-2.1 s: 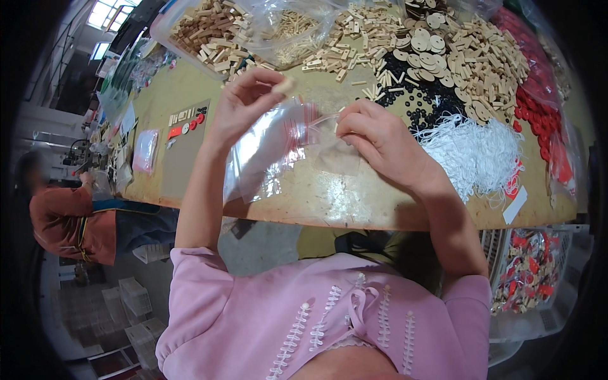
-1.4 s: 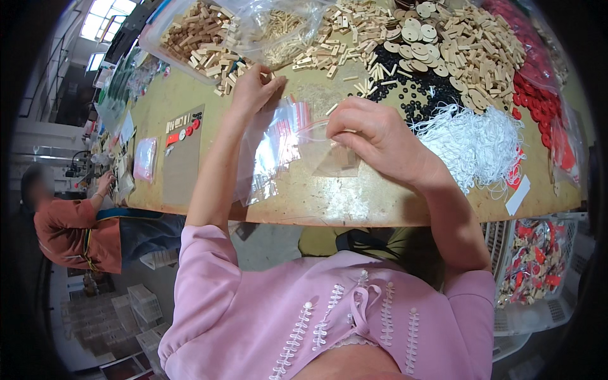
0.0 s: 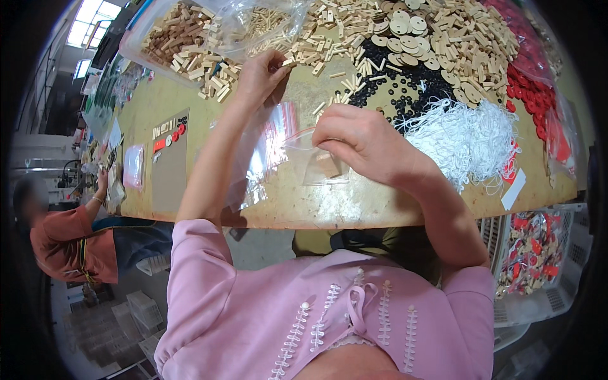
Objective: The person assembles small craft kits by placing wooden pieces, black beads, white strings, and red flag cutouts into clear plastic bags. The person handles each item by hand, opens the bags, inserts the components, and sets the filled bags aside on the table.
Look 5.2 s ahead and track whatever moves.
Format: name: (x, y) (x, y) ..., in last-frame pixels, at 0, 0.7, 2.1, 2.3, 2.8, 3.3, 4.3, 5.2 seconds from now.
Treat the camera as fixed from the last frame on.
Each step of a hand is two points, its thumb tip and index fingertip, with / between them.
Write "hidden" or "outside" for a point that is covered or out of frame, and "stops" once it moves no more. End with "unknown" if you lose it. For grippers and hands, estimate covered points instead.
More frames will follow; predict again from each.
small clear zip bag: (323, 160) (314, 141) (311, 169) (313, 140) (305, 138) (338, 222) (367, 221) (361, 224)
flat wooden pieces with holes: (288, 62) (301, 113) hidden hidden hidden hidden hidden hidden
short wooden dowels: hidden hidden (321, 77) (305, 88) hidden hidden hidden hidden
handful of black beads: hidden hidden hidden hidden hidden hidden (374, 90) (369, 114)
left hand: (288, 68)/(282, 61) (299, 123)/(304, 112) (320, 80)/(319, 76) (303, 95)/(305, 89) (296, 97)/(298, 89) (419, 97)/(429, 87) (366, 63)/(390, 73) (362, 108)/(389, 93)
right hand: (322, 146)/(316, 141) (328, 134)/(323, 131) (313, 157)/(309, 153) (326, 133)/(324, 128) (323, 143)/(320, 137) (362, 237)/(358, 231) (393, 224)/(387, 221) (385, 229)/(383, 224)

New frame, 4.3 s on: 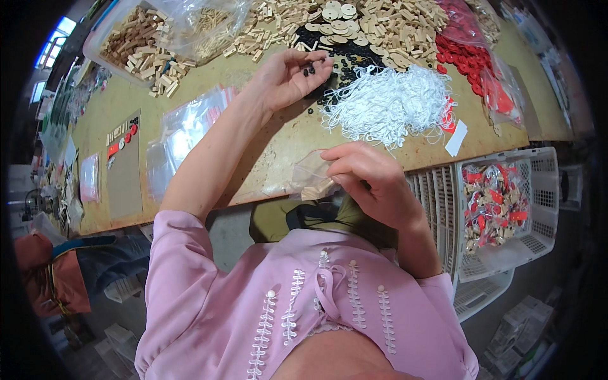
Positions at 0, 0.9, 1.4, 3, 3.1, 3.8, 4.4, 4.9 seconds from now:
small clear zip bag: (313, 177) (308, 182) (309, 176) (330, 150) (333, 149) (331, 148) (324, 140) (353, 135)
handful of black beads: (310, 70) (306, 89) (296, 90) (322, 152) (324, 152) (321, 155) (316, 149) (343, 144)
left hand: (301, 47)/(324, 55) (298, 83)/(323, 70) (291, 77)/(315, 70) (309, 113)/(307, 107) (310, 112)/(307, 106) (299, 120)/(298, 119) (332, 100)/(333, 93) (340, 44)/(336, 35)
right hand: (340, 177)/(333, 172) (333, 184)/(330, 176) (335, 174)/(332, 170) (355, 160)/(351, 153) (357, 160)/(353, 153) (359, 145)/(355, 139) (351, 135)/(348, 129) (374, 140)/(377, 134)

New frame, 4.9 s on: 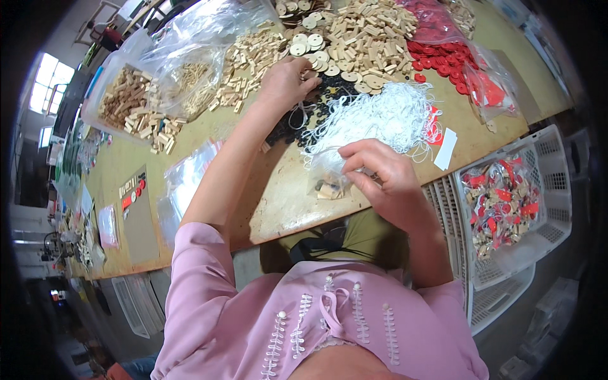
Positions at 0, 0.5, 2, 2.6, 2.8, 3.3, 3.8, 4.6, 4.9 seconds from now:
small clear zip bag: (329, 175) (344, 153) (349, 168) (349, 158) (353, 162) (350, 162) (349, 163) (350, 166) (344, 165)
round wooden disc: hidden (340, 91) (349, 180) hidden hidden hidden hidden hidden hidden
small wooden block: hidden hidden (344, 51) (364, 142) hidden hidden hidden hidden hidden
short wooden slats: hidden hidden hidden hidden hidden hidden hidden (371, 64) (361, 133)
left hand: (314, 78)/(309, 69) (331, 81)/(332, 78) (339, 57)/(342, 50) (351, 137)/(363, 123) (340, 81)/(346, 74) (333, 57)/(336, 50) (331, 56)/(335, 49) (371, 67)/(367, 68) (358, 138)/(353, 129)
right hand: (352, 176)/(352, 170) (361, 156)/(362, 150) (367, 176)/(368, 169) (364, 170)/(366, 163) (365, 175)/(365, 166) (365, 177)/(367, 170) (363, 178)/(364, 171) (369, 176)/(370, 169) (367, 165)/(365, 161)

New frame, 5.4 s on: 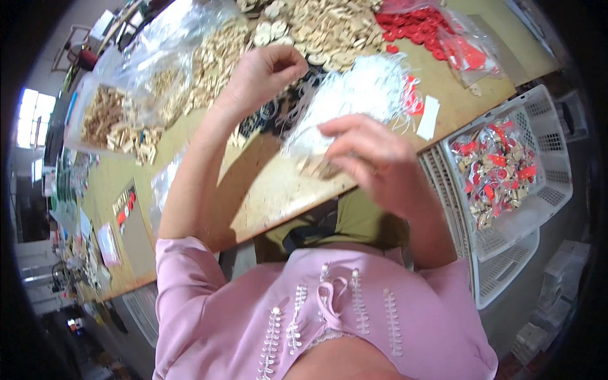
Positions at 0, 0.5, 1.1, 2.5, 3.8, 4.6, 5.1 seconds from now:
small clear zip bag: (316, 155) (327, 152) (318, 156) (310, 146) (305, 152) (303, 148) (305, 146)
red plastic wheels: hidden hidden hidden (401, 46) (307, 156) (302, 153) (304, 151)
left hand: (303, 70)/(302, 68) (343, 42)/(344, 35) (310, 138)/(310, 125) (301, 160)/(296, 161) (293, 152)/(288, 153) (293, 156)/(285, 157) (300, 164)/(293, 161)
right hand: (336, 159)/(336, 153) (344, 153)/(345, 147) (344, 148)/(338, 144) (394, 51)/(400, 45) (430, 110)/(426, 108) (460, 62)/(462, 66) (447, 61)/(469, 53)

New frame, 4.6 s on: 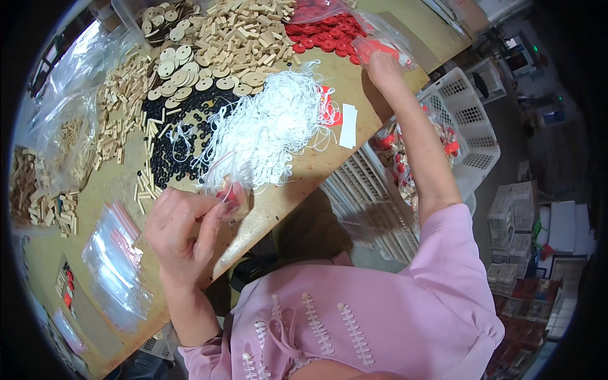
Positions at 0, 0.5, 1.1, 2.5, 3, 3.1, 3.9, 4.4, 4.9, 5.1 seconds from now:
bunch of red flag cutouts: hidden hidden hidden hidden (391, 56) (383, 63) (351, 77) stops
red flag cutout with yellow stars: hidden hidden hidden hidden hidden hidden (349, 104) (346, 109) (352, 105) (368, 86)
left hand: (220, 203)/(213, 207) (230, 210)/(223, 210) (238, 209)/(229, 210) (203, 187)/(209, 189) (210, 192)/(213, 191) (211, 192)/(213, 191) (213, 193)/(215, 192) (215, 197)/(216, 195) stops
right hand: (371, 62)/(372, 65) (356, 63)/(379, 51) (372, 59)/(381, 57) (369, 61)/(373, 60) (392, 53)/(389, 45) (395, 56)/(393, 48) (363, 101)/(368, 88) (363, 112)/(361, 100) (363, 114)/(363, 104) (372, 104)/(373, 97)

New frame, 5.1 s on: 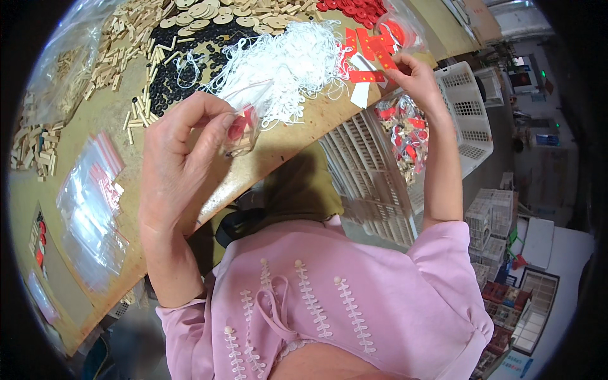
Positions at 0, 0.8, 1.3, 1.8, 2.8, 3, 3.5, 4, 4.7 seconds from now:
small clear zip bag: (241, 122) (243, 122) (244, 121) (243, 122) (248, 129) (247, 138) (248, 135) (245, 132) (233, 142)
red plastic wheels: (239, 124) (241, 123) (241, 122) (240, 121) (258, 120) hidden hidden hidden (228, 118)
red flag cutout with yellow stars: (382, 54) (364, 79) (364, 79) (366, 80) (298, 68) (278, 81) (261, 124) (250, 126) (248, 119)
left hand: (225, 120)/(224, 119) (224, 118)/(224, 120) (223, 118)/(225, 118) (222, 118)/(224, 119) (244, 129)/(244, 121) (248, 132)/(245, 121) (248, 126)/(240, 118) (239, 118)/(229, 110) (248, 161)/(244, 121)
right hand: (383, 71)/(384, 66) (374, 104)/(376, 89) (378, 100)/(379, 95) (377, 102)/(376, 95) (347, 45)/(335, 31) (320, 54)/(308, 42) (287, 94)/(277, 98) (269, 121)/(266, 117) (260, 92)/(256, 108)

